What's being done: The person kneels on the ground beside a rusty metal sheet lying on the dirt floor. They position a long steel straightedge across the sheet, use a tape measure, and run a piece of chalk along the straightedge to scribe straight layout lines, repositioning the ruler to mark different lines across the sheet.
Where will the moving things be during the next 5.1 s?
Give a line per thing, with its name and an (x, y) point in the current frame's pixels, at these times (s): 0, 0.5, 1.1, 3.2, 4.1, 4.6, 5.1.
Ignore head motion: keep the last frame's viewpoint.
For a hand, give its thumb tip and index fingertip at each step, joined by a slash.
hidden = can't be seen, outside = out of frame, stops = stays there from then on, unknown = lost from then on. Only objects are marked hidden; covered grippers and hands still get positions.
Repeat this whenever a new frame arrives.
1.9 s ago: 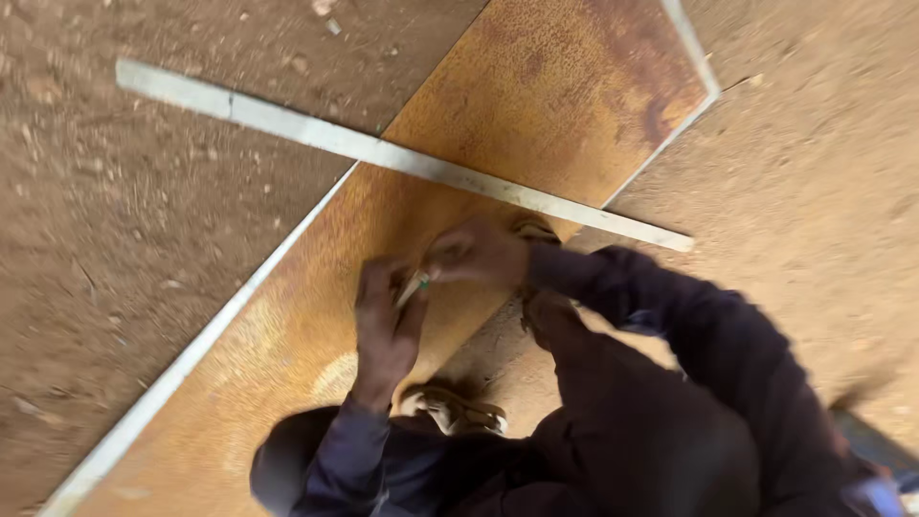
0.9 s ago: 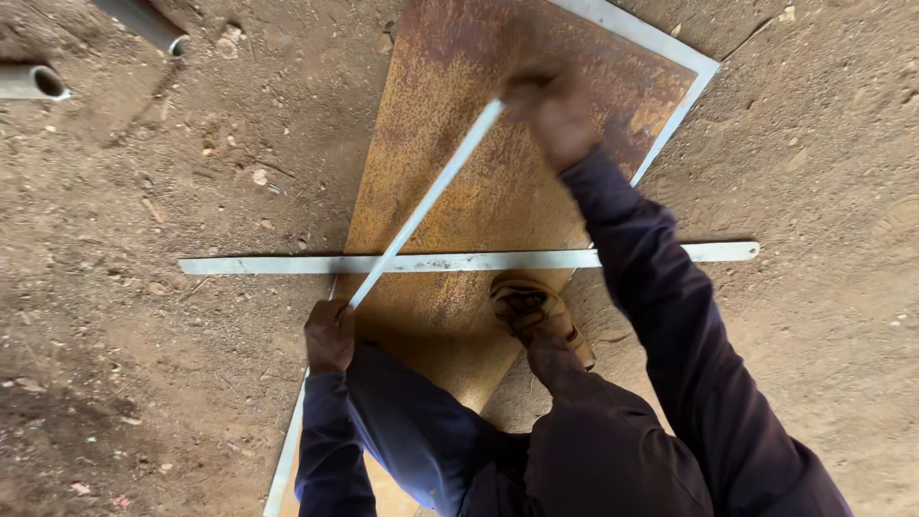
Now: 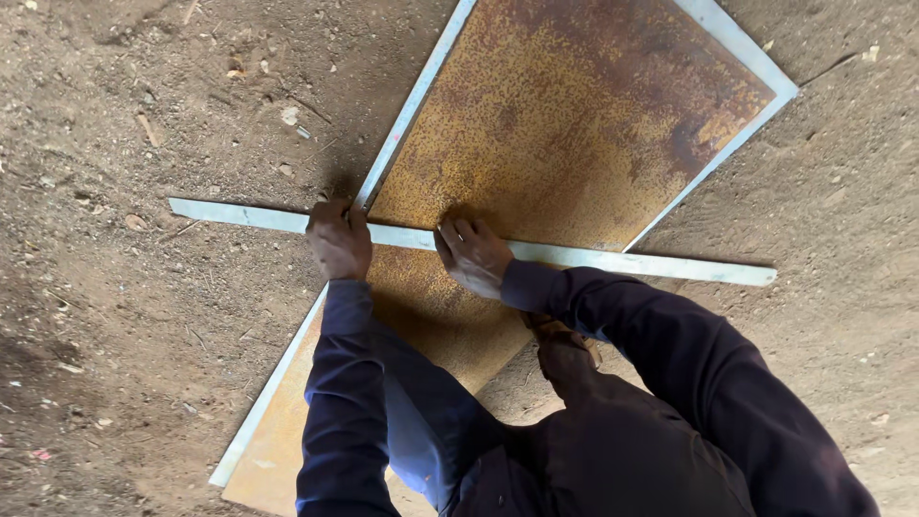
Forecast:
green tape measure: (365, 195) (369, 213) (491, 173) hidden (424, 105) (411, 143) (409, 167)
white chalk piece: hidden (469, 209) hidden (462, 317) (458, 313) (480, 217) (443, 152)
left hand: (351, 206)/(347, 203) (358, 223)/(357, 225) (477, 169)/(468, 168) unknown
right hand: (448, 250)/(441, 228) (470, 236)/(463, 226) (445, 329)/(452, 324) (462, 319)/(463, 314) (463, 317)/(464, 314) (489, 224)/(475, 211) (447, 153)/(435, 142)

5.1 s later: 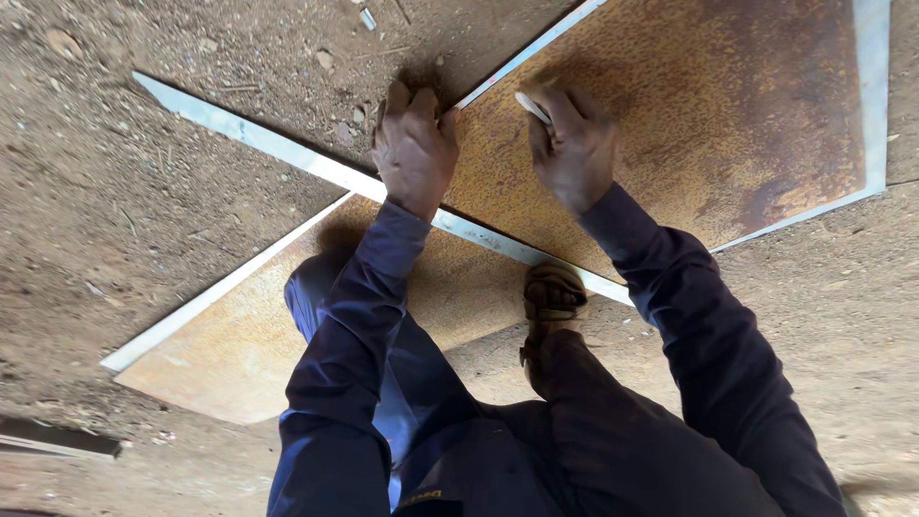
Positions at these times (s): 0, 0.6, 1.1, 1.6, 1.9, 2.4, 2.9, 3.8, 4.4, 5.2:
long steel ruler: (452, 224) (452, 224) (452, 224) (452, 224) (452, 224) (442, 195) (420, 179) (629, 275) (515, 353) (515, 353)
green tape measure: (468, 99) (474, 102) (476, 100) (472, 98) (446, 106) (336, 191) (327, 186) (312, 209) (315, 206) (320, 207)
white chalk piece: (531, 106) (509, 93) (508, 92) (535, 141) (494, 210) hidden hidden hidden (347, 230) (346, 215)
left hand: (459, 114)/(433, 116) (461, 101)/(438, 107) (462, 102)/(440, 110) (460, 103)/(435, 104) (434, 126)/(409, 117) (327, 203)/(303, 210) (318, 195)/(294, 199) (303, 217)/(286, 213) (304, 213)/(297, 213) (302, 216)/(301, 213)
right hand: (533, 108)/(529, 91) (516, 91)/(504, 87) (517, 92)/(506, 87) (545, 145)/(534, 142) (506, 211)/(497, 206) (469, 246)/(459, 232) (432, 199)/(431, 170) (624, 270)/(624, 270) (351, 231)/(339, 227) (346, 211)/(330, 207)

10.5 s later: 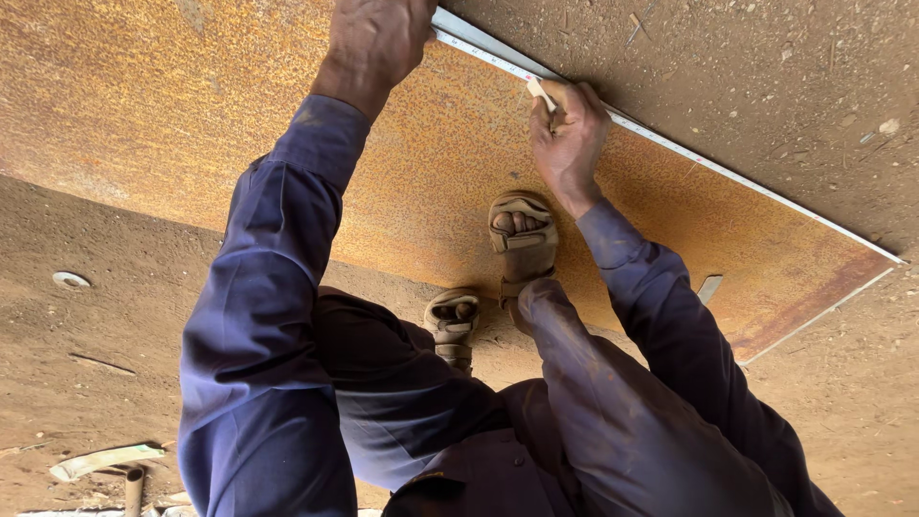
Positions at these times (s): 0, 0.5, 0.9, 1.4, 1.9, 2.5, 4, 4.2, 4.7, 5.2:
green tape measure: hidden hidden hidden (419, 35) (414, 40) (414, 43) (432, 40) (431, 41) (415, 48) (441, 50)
white chalk piece: (541, 93) (540, 93) (498, 177) (497, 177) (502, 178) (563, 166) (528, 178) (506, 178) hidden hidden
right hand: (540, 96)/(541, 85) (538, 92)/(538, 84) (497, 179)/(494, 170) (499, 174)/(493, 171) (507, 175)/(494, 167) (563, 154)/(571, 138) (537, 179)/(533, 160) (515, 179)/(509, 163) (424, 208)/(424, 200) (440, 218)/(437, 201)

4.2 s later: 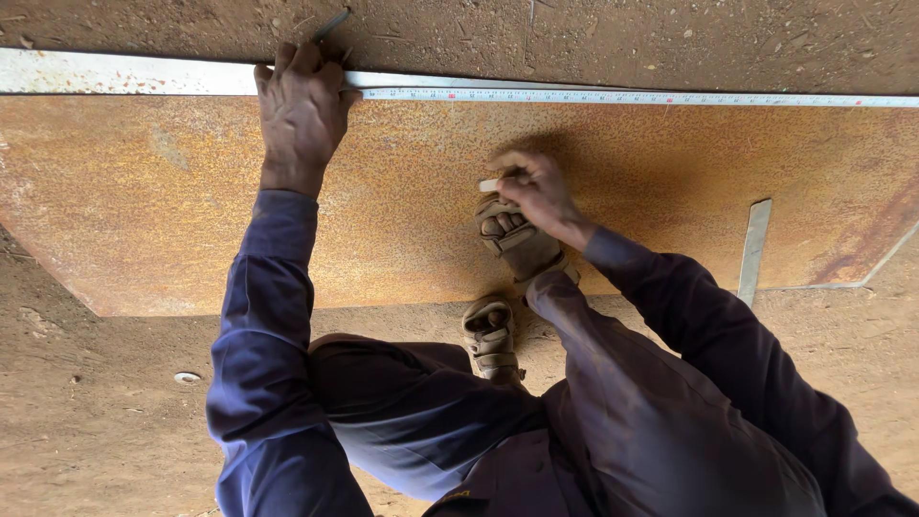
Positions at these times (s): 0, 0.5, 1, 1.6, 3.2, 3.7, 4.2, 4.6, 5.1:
green tape measure: (376, 93) (366, 105) (383, 100) (343, 104) hidden hidden (228, 64) (247, 54) (244, 55)
white chalk piece: (490, 185) hidden hidden (429, 222) (212, 104) (226, 94) (234, 90) (245, 84) (256, 151)
left hand: (360, 93)/(337, 86) (354, 106)/(327, 107) (361, 98)/(351, 96) (303, 92)/(288, 80) unknown
right hand: (498, 183)/(488, 170) (426, 239)/(423, 231) (442, 244)/(433, 230) (438, 224)/(432, 218) (204, 96)/(177, 73) (224, 90)/(201, 70) (232, 89)/(212, 69) (243, 84)/(225, 67) (249, 150)/(241, 138)

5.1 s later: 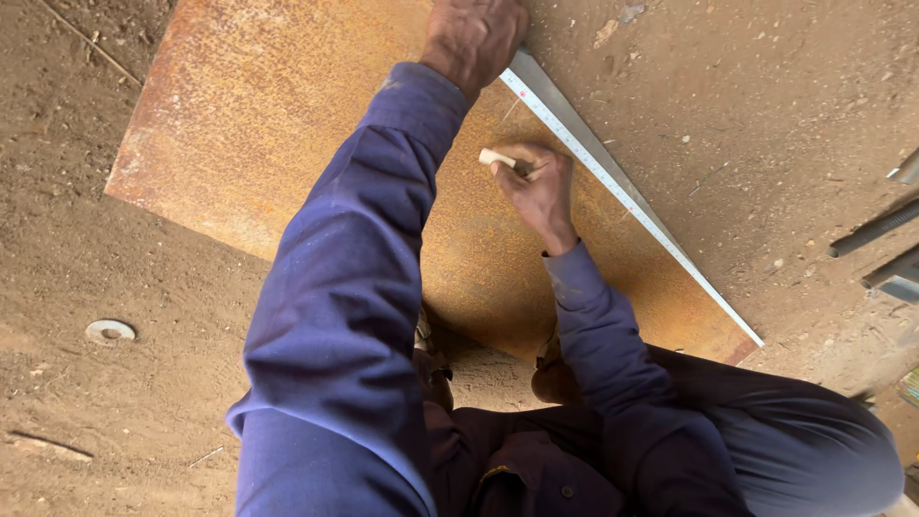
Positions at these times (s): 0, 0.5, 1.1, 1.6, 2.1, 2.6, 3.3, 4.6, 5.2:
green tape measure: (513, 80) (510, 78) (494, 62) (485, 57) (481, 56) (495, 109) (454, 192) (537, 200) (542, 196)
white chalk piece: (495, 158) (497, 151) (497, 152) (494, 150) (491, 151) (489, 151) (556, 131) (576, 139) (578, 137)
left hand: (508, 21)/(508, 20) (500, 19)/(494, 19) outside/(479, 5) outside outside (481, 73)/(480, 57) (447, 154)/(456, 165) (514, 159)/(533, 177) (519, 160)/(538, 176)
right hand: (490, 153)/(490, 139) (491, 144)/(491, 131) (492, 144)/(493, 133) (488, 141)/(487, 132) (487, 144)/(485, 134) (486, 149)/(487, 140) (558, 132)/(559, 125) (580, 142)/(582, 135) (581, 139)/(583, 131)

